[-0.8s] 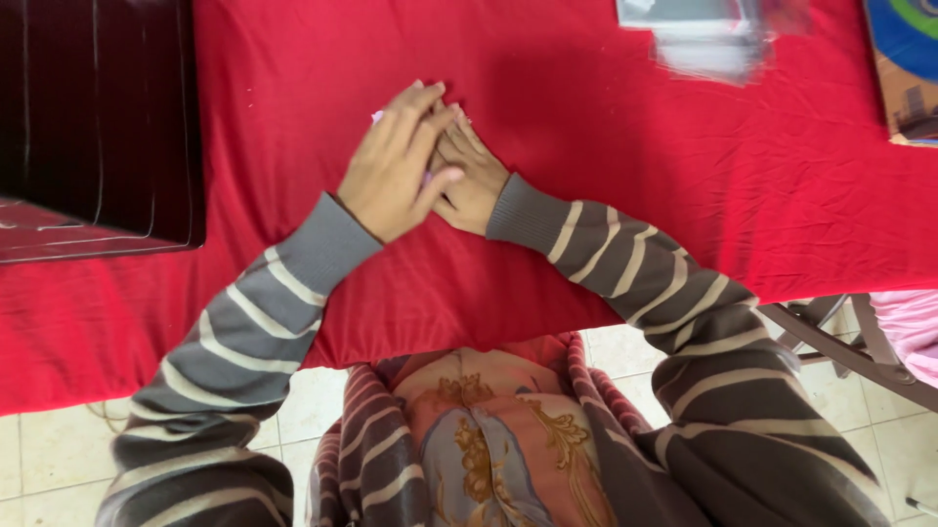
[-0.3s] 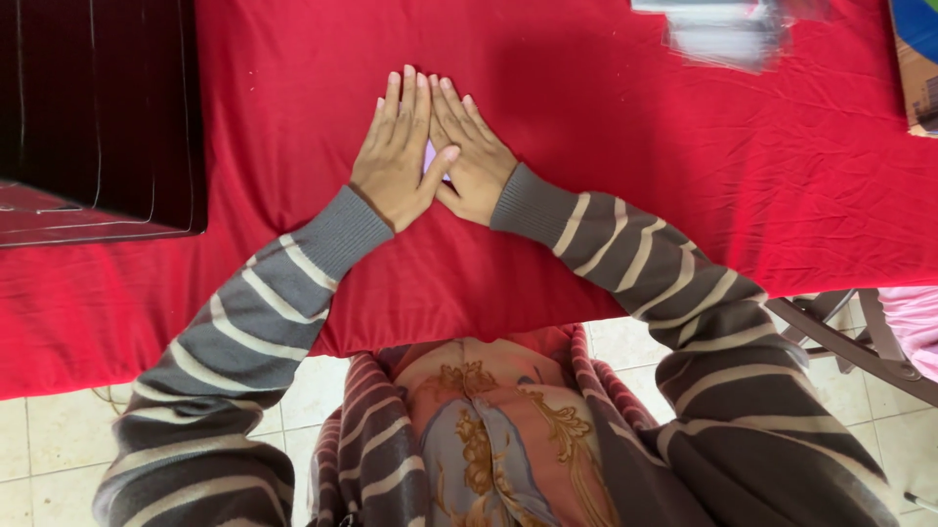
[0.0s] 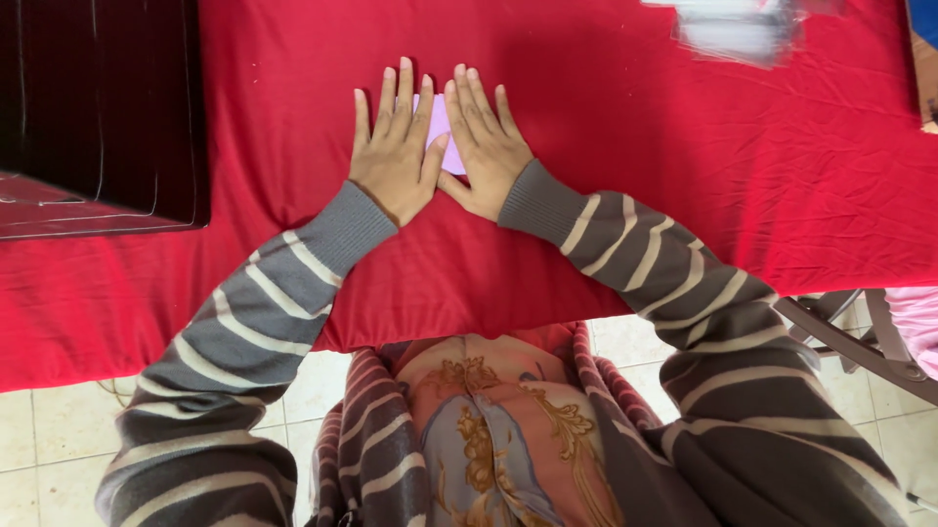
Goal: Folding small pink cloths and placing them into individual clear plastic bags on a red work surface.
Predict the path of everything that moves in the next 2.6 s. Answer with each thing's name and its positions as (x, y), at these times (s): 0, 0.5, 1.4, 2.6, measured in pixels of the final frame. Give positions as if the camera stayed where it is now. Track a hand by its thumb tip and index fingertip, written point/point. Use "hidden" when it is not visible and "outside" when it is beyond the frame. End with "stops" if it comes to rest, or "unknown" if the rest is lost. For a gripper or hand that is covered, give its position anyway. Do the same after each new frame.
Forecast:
small pink cloth: (437, 135) (437, 135) (437, 135) (486, 77)
left hand: (442, 135)/(427, 79) (447, 136)/(417, 78) (441, 113)/(421, 77) (411, 71)/(414, 66)
right hand: (429, 168)/(447, 87) (430, 170)/(447, 88) (455, 144)/(457, 79) (508, 69)/(532, 25)

